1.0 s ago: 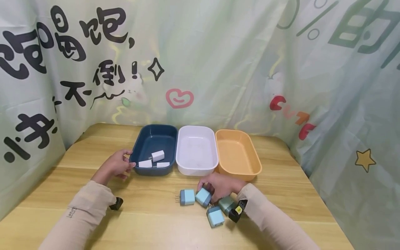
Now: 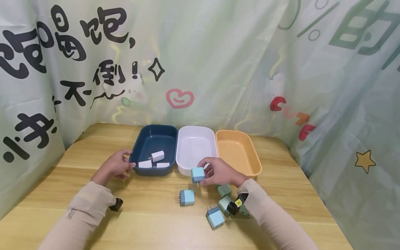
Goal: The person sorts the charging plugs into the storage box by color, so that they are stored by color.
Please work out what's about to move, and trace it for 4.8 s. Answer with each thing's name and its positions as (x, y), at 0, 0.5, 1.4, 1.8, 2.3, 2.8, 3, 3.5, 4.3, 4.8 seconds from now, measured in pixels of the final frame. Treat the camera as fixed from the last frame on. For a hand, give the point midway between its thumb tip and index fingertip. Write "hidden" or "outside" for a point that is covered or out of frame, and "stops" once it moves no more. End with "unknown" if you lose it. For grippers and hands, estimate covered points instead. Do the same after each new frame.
blue charging plug: (198, 174) (197, 159) (194, 146) (193, 144) (184, 148) stops
right hand: (202, 178) (201, 162) (198, 148) (198, 146) (199, 144) (201, 150) (202, 153) (203, 163) (197, 188) (192, 198)

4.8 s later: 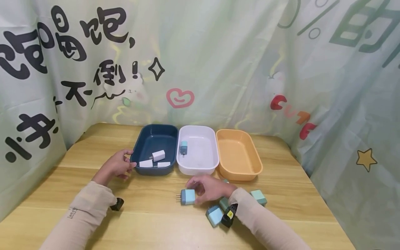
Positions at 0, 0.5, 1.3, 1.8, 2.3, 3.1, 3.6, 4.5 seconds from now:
blue charging plug: (188, 197) (188, 199) (189, 199) (188, 193) (188, 184) (189, 169) (190, 160) (193, 148)
right hand: (193, 197) (192, 200) (193, 200) (194, 194) (194, 185) (195, 171) (195, 161) (199, 150)

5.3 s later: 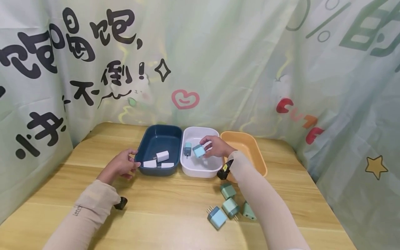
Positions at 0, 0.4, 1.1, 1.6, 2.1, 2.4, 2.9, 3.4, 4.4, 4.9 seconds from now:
blue charging plug: (199, 151) (202, 160) stops
blue charging plug: (217, 217) (217, 217) (217, 217) (217, 217) (217, 217) (217, 217) (217, 218) (212, 214) (205, 200) (203, 189)
right hand: (205, 151) (207, 152) (212, 164) (216, 180) (220, 199) (222, 209) (221, 218) (217, 216) (210, 203) (206, 193)

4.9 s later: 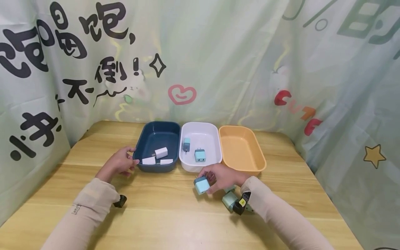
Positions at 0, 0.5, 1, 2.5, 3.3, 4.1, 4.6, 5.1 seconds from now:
blue charging plug: (202, 185) (201, 177) (200, 168) (199, 147) (200, 141) (196, 143) stops
right hand: (206, 188) (205, 181) (204, 171) (202, 150) (203, 143) (204, 141) (214, 143) (225, 153)

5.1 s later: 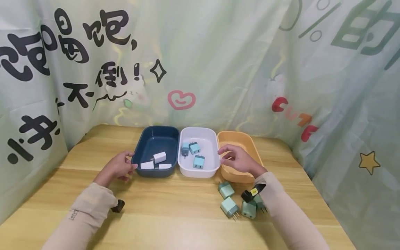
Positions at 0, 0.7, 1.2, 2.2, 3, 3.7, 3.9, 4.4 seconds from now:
green charging plug: (259, 202) (259, 202) (259, 202) (260, 198) (261, 192) (256, 182) (255, 178) (252, 167)
right hand: (223, 158) (248, 179) (262, 192) (264, 202) (266, 195) (261, 186) (259, 182) (256, 170)

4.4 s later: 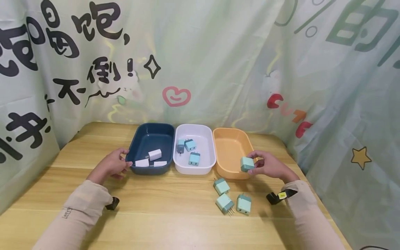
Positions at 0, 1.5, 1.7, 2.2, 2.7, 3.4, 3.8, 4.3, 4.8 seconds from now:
green charging plug: (247, 164) (234, 148) (233, 146) (230, 146) (228, 145) (222, 152) stops
right hand: (251, 167) (238, 149) (237, 148) (234, 148) (233, 147) (233, 145) (236, 146) (240, 152) (245, 162)

